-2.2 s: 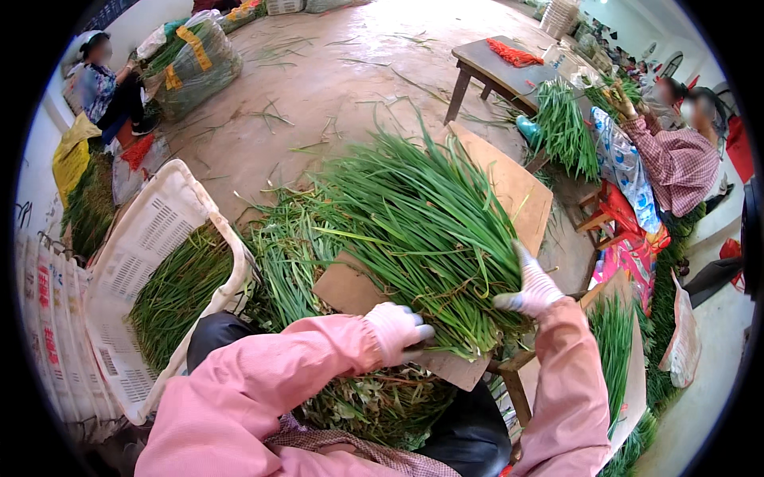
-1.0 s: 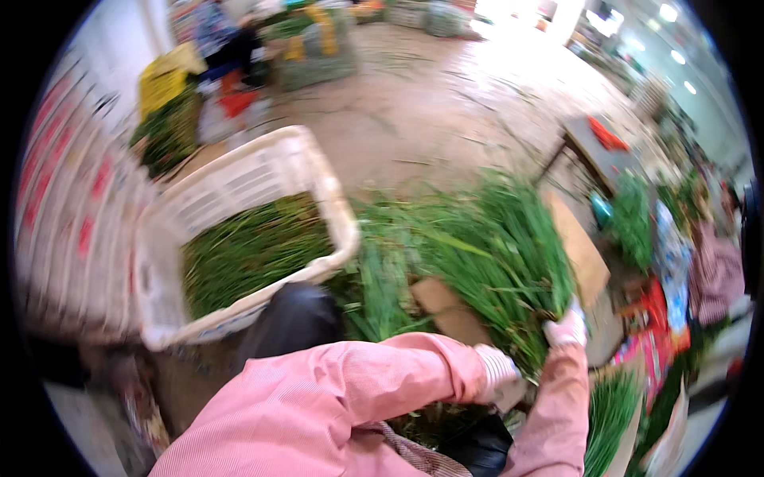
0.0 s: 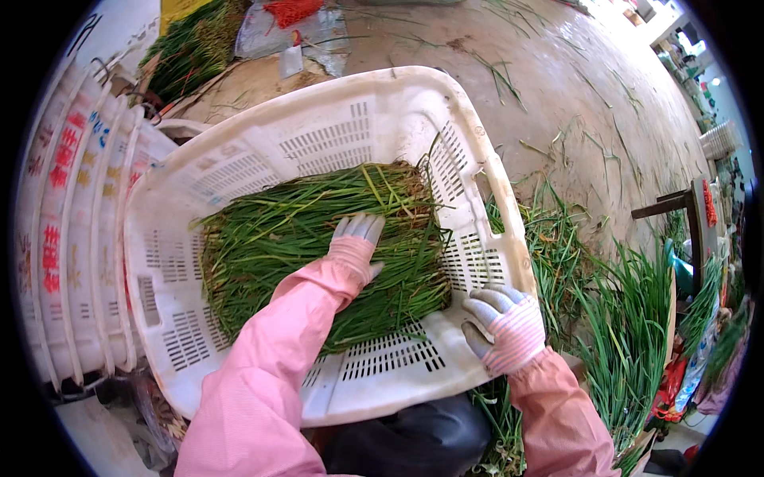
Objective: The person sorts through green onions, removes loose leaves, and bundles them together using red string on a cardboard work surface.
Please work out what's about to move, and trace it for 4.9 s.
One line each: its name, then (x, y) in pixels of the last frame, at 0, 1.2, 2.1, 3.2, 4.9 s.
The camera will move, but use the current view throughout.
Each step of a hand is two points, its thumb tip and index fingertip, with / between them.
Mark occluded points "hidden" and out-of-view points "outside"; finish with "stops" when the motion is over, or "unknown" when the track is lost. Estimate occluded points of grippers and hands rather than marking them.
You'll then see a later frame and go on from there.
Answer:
white plastic crate: (328, 250) (340, 236) (342, 236) (316, 252) (316, 252)
large bunch of untrimmed green onions: hidden (354, 203) (357, 191) (323, 263) (292, 279)
left hand: (378, 265)/(376, 217) (371, 234)/(363, 190) (357, 220)/(330, 175) (338, 298)/(350, 279) (275, 303)/(308, 291)
right hand: (472, 325)/(471, 303) (474, 326)/(473, 308) (475, 322)/(474, 304) (381, 274)/(370, 293) (378, 310)/(383, 302)

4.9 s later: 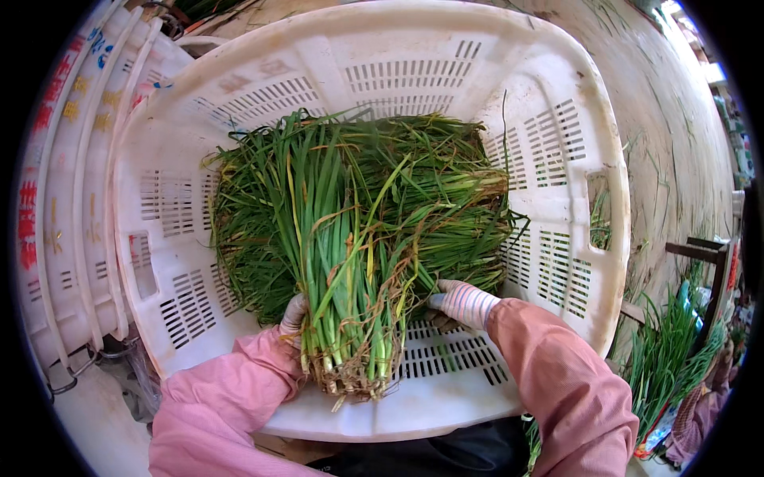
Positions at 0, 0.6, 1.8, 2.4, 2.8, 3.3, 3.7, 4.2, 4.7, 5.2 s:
large bunch of untrimmed green onions: (334, 262) (202, 362) (634, 424) (652, 398) (654, 395) (648, 416) (637, 426) (639, 431) (632, 402) (631, 425)
left hand: (309, 296)/(349, 275) outside/(338, 403) (594, 457)/(591, 434) (613, 434)/(617, 411) (603, 442)/(595, 416) outside/(546, 475) outside outside (613, 444)/(639, 435) (639, 449)/(654, 446)
right hand: (424, 300)/(428, 288) outside/(350, 391) (613, 467)/(632, 448) (595, 466)/(637, 443) (595, 456)/(637, 436) (593, 462)/(637, 442) outside/(600, 473) (579, 463)/(595, 453) (564, 476)/(584, 464) (622, 469)/(630, 454)

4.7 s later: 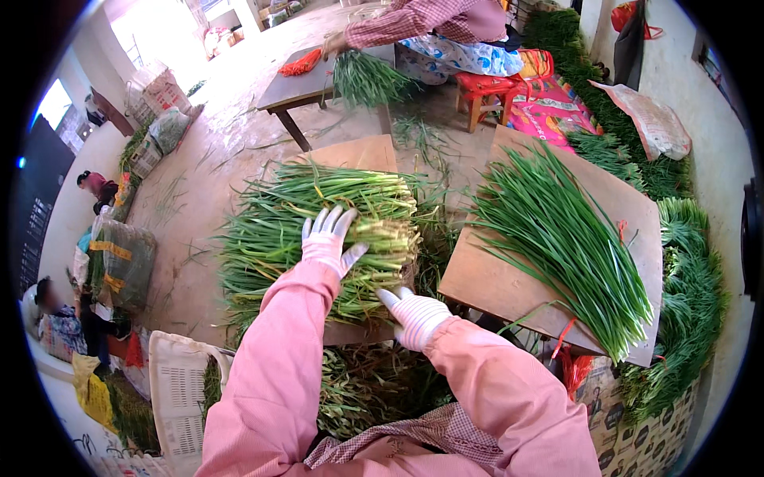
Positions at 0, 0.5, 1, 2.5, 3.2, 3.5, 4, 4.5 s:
loose yellowed leaves: hidden hidden (350, 213) (365, 282) (370, 315) hidden hidden hidden
left hand: (366, 250)/(352, 210) (335, 223)/(325, 198) (348, 236)/(333, 201) (336, 225)/(331, 203) (354, 293)/(336, 254) (350, 294)/(334, 253) (350, 360)/(338, 343) (351, 434)/(346, 422)
right hand: (402, 317)/(390, 288) (378, 225)/(392, 198) (355, 227)/(366, 220) (405, 328)/(382, 303) (410, 363)/(410, 349) (442, 429)/(440, 416) (401, 323)/(397, 304) (431, 317)/(436, 303)

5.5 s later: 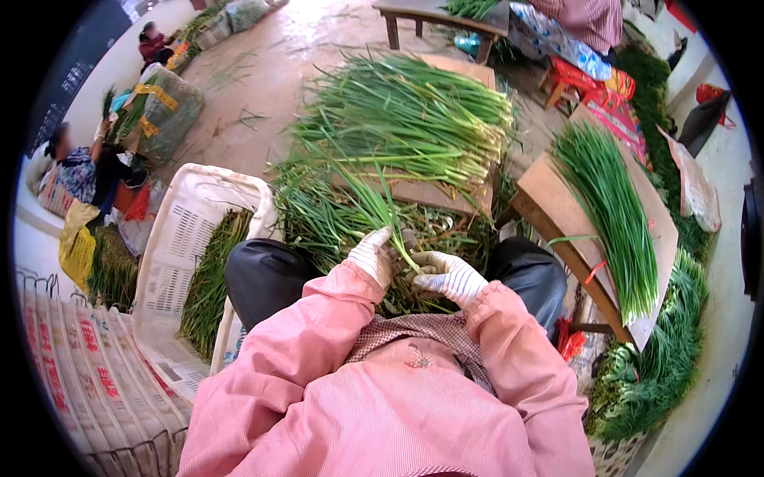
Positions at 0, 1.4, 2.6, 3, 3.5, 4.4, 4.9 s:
small handful of green onions: (376, 209) (348, 166) (295, 167) (369, 170) (262, 170) (314, 189) (410, 183)
green onion stalk: hidden hidden hidden hidden hidden (465, 137) (440, 198)
left hand: (386, 225)/(399, 226) (368, 182)/(382, 187) (344, 185)/(348, 177) (406, 202)/(411, 207) (308, 170)/(321, 170) (365, 208)/(370, 204) (432, 215)/(425, 220)
right hand: (414, 273)/(408, 256) (486, 145)/(491, 133) (521, 92)/(523, 96) (463, 196)/(457, 198) (423, 306)/(428, 304) (486, 177)/(486, 184) (429, 263)/(431, 250)

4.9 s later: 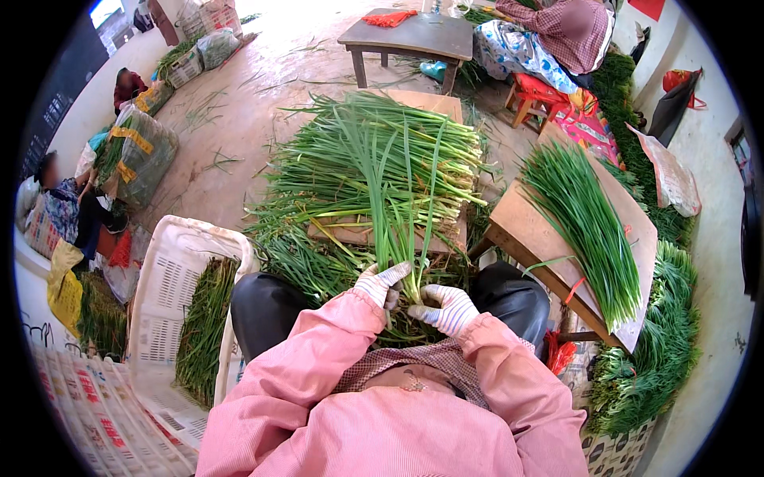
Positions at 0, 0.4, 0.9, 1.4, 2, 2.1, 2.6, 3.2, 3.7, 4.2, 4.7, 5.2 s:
small handful of green onions: (384, 233) (364, 242) (340, 250) (319, 233) (340, 254) (343, 256) (324, 261) (218, 204) (289, 245) (310, 253) (332, 262) (330, 256)
green onion stalk: hidden hidden hidden hidden hidden hidden hidden hidden (479, 99) outside (378, 252) hidden
left hand: (408, 263)/(402, 267) (388, 275)/(381, 277) (364, 273)/(359, 278) (337, 250)/(344, 252) (360, 288)/(360, 289) (362, 290)/(364, 289) (350, 294)/(352, 291) (240, 205)/(258, 205) (313, 249)/(319, 243) (348, 253)/(351, 245) (366, 277)/(382, 279) (362, 273)/(366, 272)
right hand: (410, 309)/(410, 294) (392, 270)/(389, 271) (379, 283)/(386, 275) (412, 296)/(419, 299) (369, 308)/(367, 312) (369, 308)/(367, 311) (380, 303)/(383, 299) (427, 272)/(439, 263) (531, 106)/(529, 117) (518, 15)/(513, 28) (413, 286)/(399, 291) (384, 292)/(384, 291)

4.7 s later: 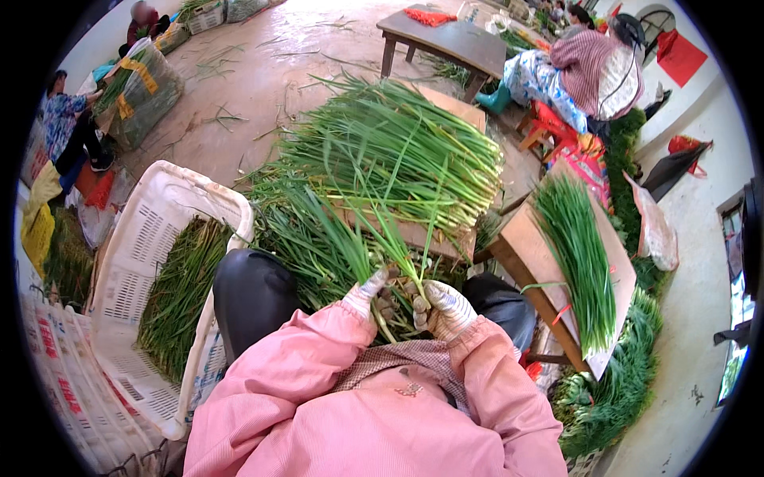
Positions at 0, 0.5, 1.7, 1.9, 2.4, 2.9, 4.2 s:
small handful of green onions: (346, 244) (348, 238) (361, 232) (339, 222) (350, 228) (294, 196) (268, 224)
left hand: (381, 267)/(392, 271) (380, 262)/(381, 262) (377, 268)/(366, 271) (368, 260)/(357, 261) (352, 253)/(365, 261) (325, 214)/(325, 202) (333, 228)/(331, 218)
right hand: (431, 284)/(413, 286) (397, 285)/(393, 284) (383, 290)/(382, 292) (380, 299)/(387, 290) (381, 307)/(382, 299) (421, 288)/(421, 282) (637, 56)/(630, 56)

